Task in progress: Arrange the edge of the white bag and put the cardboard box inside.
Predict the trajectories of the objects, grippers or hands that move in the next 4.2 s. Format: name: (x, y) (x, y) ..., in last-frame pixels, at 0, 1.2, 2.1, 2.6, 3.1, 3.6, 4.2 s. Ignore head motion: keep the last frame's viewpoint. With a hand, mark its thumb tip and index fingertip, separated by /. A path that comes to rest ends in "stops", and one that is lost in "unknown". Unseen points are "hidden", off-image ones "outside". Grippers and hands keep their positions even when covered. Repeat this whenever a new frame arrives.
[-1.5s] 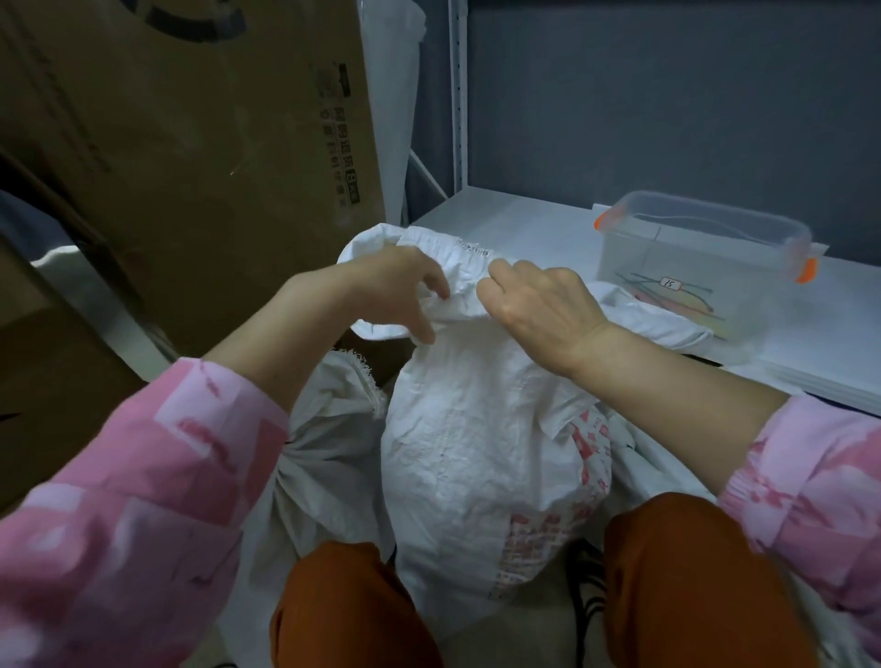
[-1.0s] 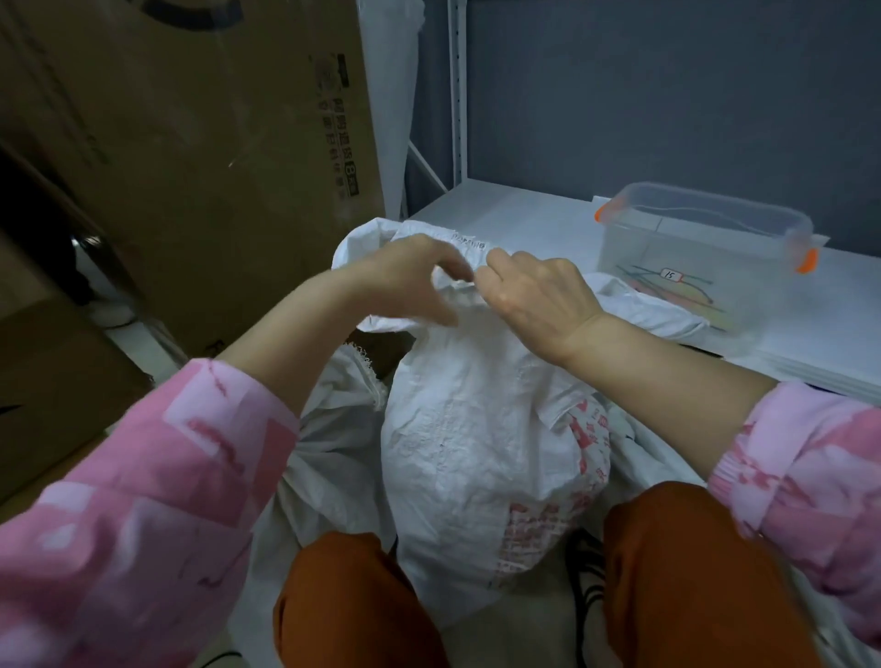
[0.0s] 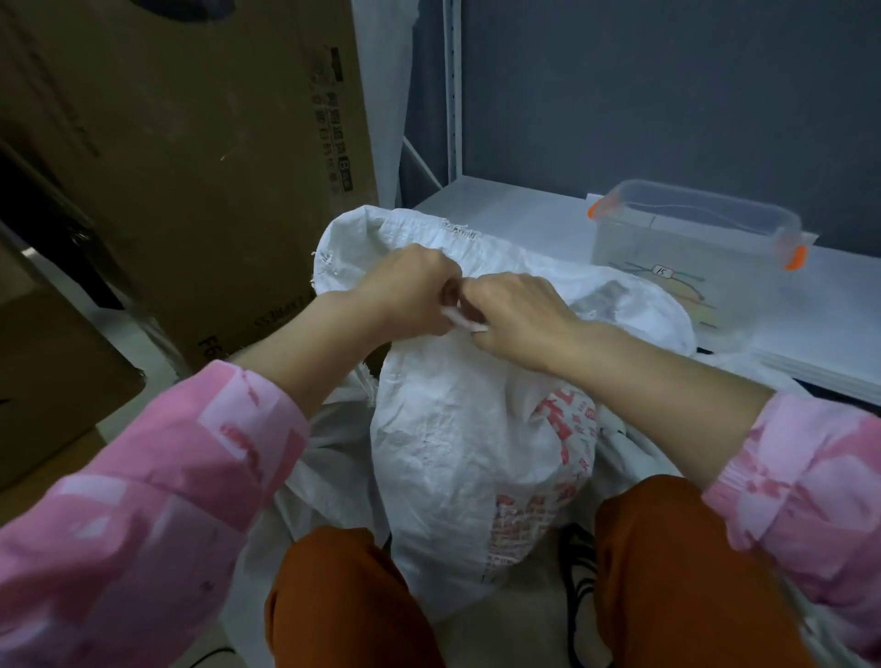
white woven sack with red print: (475, 406) (464, 406) (472, 412) (477, 417) (476, 425) (489, 420) (513, 427)
left hand: (445, 317)/(446, 302) (426, 325)/(429, 317) (467, 334)/(468, 319) (485, 359)/(471, 340) (454, 381)/(461, 380) (559, 389)/(508, 349) (551, 339)/(550, 341)
right hand: (462, 319)/(466, 310) (540, 325)/(529, 320) (517, 340)/(517, 333) (501, 348)/(503, 332) (583, 282)/(594, 273) (594, 265)/(610, 260) (554, 316)/(564, 327)

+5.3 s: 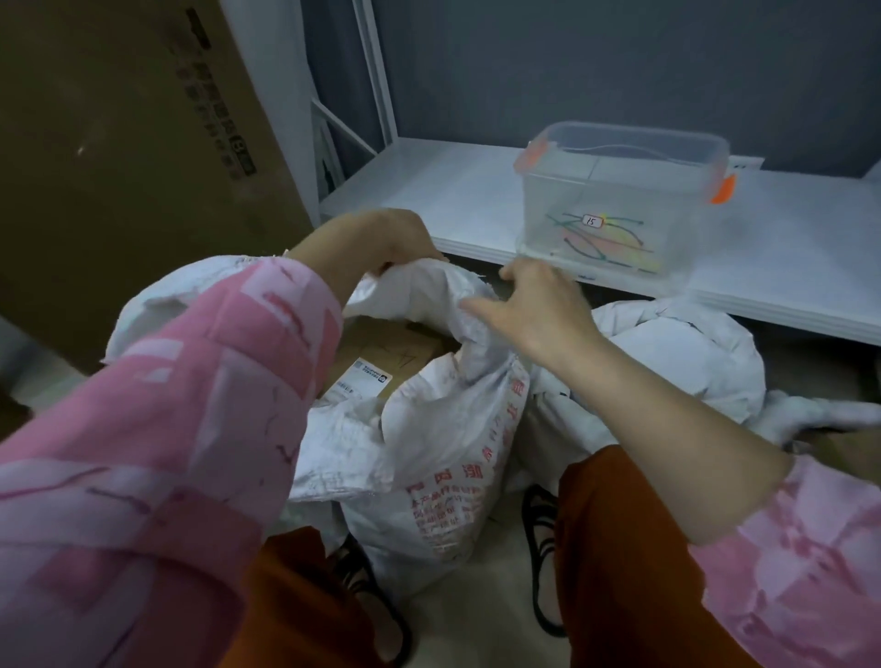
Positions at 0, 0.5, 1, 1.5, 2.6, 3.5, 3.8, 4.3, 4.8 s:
white woven sack with red print: (420, 420) (407, 420) (395, 456) (411, 441) (389, 458) (388, 473) (401, 467) (401, 460) (392, 459)
left hand: (453, 268)/(426, 271) (481, 372)/(438, 352) (464, 406)/(446, 377) (419, 289)/(412, 297) (366, 295)/(360, 307) (305, 302)/(271, 303) (294, 309)/(305, 327) (312, 333)/(314, 339) (308, 343)/(278, 370)
right hand: (468, 293)/(493, 287) (503, 290)/(509, 287) (495, 274)/(499, 283) (534, 315)/(515, 328) (478, 306)/(484, 306) (429, 270)/(417, 286) (450, 267)/(441, 269) (366, 303)/(347, 282) (371, 277)/(361, 267)

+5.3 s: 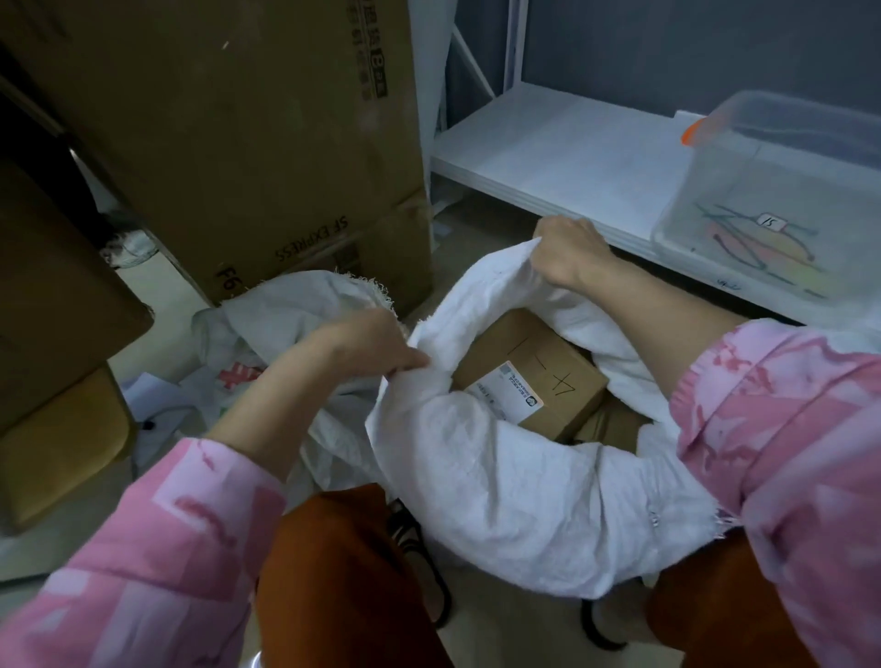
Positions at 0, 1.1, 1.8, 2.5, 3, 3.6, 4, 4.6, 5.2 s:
white woven sack with red print: (516, 455) (484, 473) (488, 482) (496, 424) (503, 429) (499, 455) (496, 447) (503, 450) (535, 462)
left hand: (426, 350)/(395, 368) (444, 385)/(415, 380) (455, 422)/(465, 384) (377, 355)/(371, 348) (481, 392)/(483, 360) (453, 415)/(472, 413) (508, 421)/(510, 371) (456, 430)/(474, 419) (526, 492)/(500, 451)
right hand: (547, 247)/(537, 244) (478, 432)/(492, 416) (488, 389)/(473, 379) (622, 359)/(623, 360) (616, 388)/(630, 394) (536, 459)/(557, 426) (564, 422)/(554, 419) (608, 426)/(594, 399) (632, 430)/(635, 429)

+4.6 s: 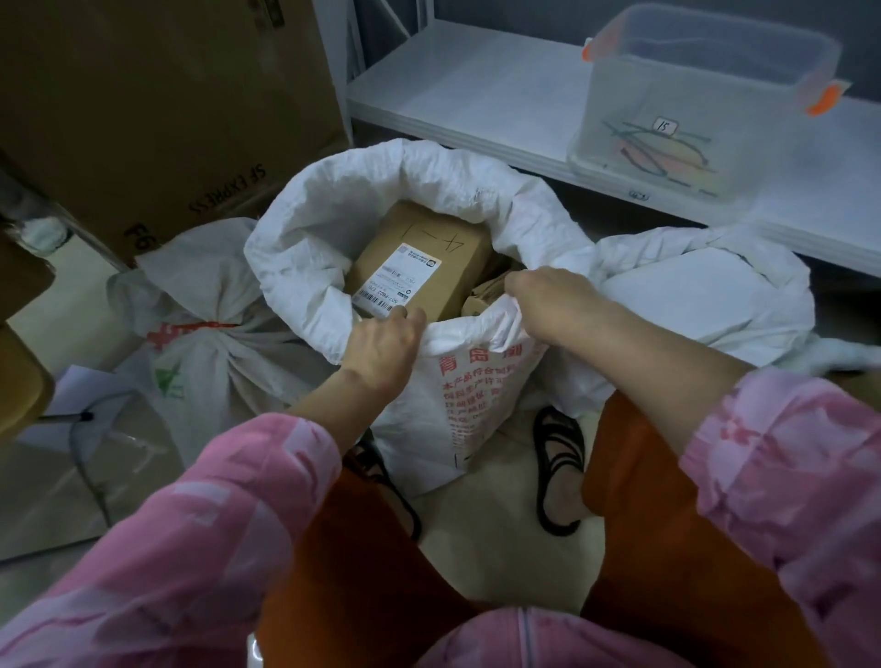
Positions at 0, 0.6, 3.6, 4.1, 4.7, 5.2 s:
white woven sack with red print: (434, 351) (464, 358) (469, 374) (470, 392) (483, 399) (479, 425)
left hand: (388, 341)/(404, 329) (458, 383)/(432, 354) (524, 193)/(503, 171) unknown
right hand: (524, 312)/(511, 292) (547, 315)/(551, 316) (545, 227)/(542, 242) (577, 249)/(575, 249) (526, 209)/(520, 219) (564, 208)/(559, 220)

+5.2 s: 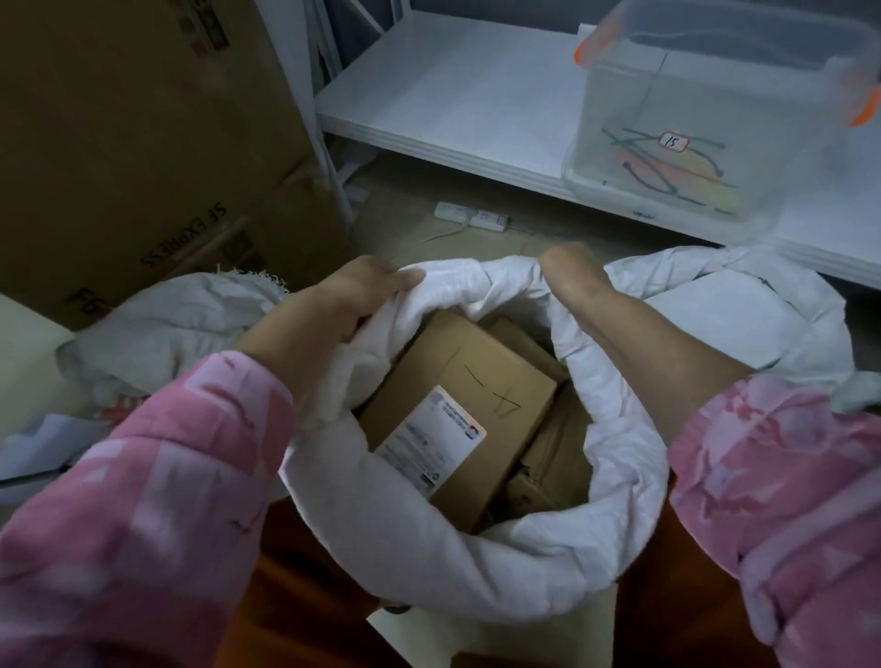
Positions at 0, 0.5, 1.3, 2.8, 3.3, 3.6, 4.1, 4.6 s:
white woven sack with red print: (468, 537) (462, 535) (458, 512) (378, 542) (387, 489) (392, 508) (451, 462) (400, 516)
left hand: (429, 274)/(415, 297) (406, 280)/(394, 306) (328, 371)/(307, 369) (256, 387)/(258, 349) (291, 408)/(293, 394) (287, 422)/(290, 410) (311, 440)/(323, 414) (284, 457)/(287, 444)
right hand: (559, 262)/(553, 282) (468, 286)/(452, 280) (444, 271)/(420, 231) (337, 447)/(304, 452) (289, 458)/(319, 431) (345, 456)/(340, 436) (335, 463)/(315, 445) (381, 493)/(373, 456)

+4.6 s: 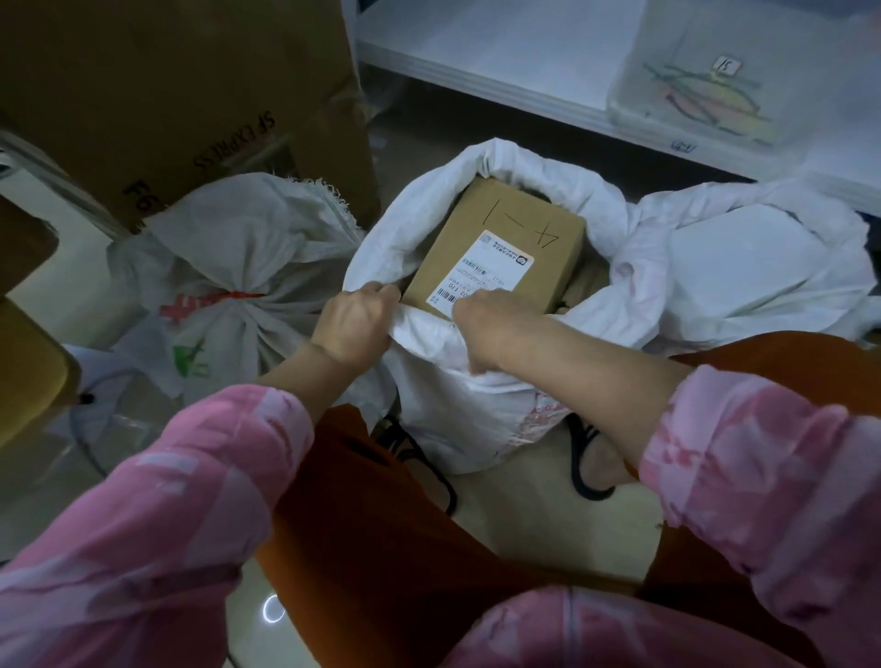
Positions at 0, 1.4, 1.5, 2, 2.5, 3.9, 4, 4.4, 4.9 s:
white woven sack with red print: (489, 383) (495, 373) (493, 388) (522, 390) (506, 399) (528, 380) (537, 379) (546, 400) (492, 388)
left hand: (369, 336)/(375, 320) (494, 354)/(496, 316) (511, 377)/(512, 348) (494, 368)/(503, 363) (549, 377)/(539, 369) (508, 375)/(504, 350) (527, 404)/(511, 365) (603, 357)/(590, 356) (588, 364)/(582, 353)
right hand: (477, 356)/(466, 325) (573, 369)/(569, 377) (566, 364)/(567, 381) (585, 340)/(560, 327) (627, 385)/(610, 376) (613, 319)/(617, 324) (614, 323)/(614, 326) (638, 328)/(627, 333) (655, 292)/(663, 298)

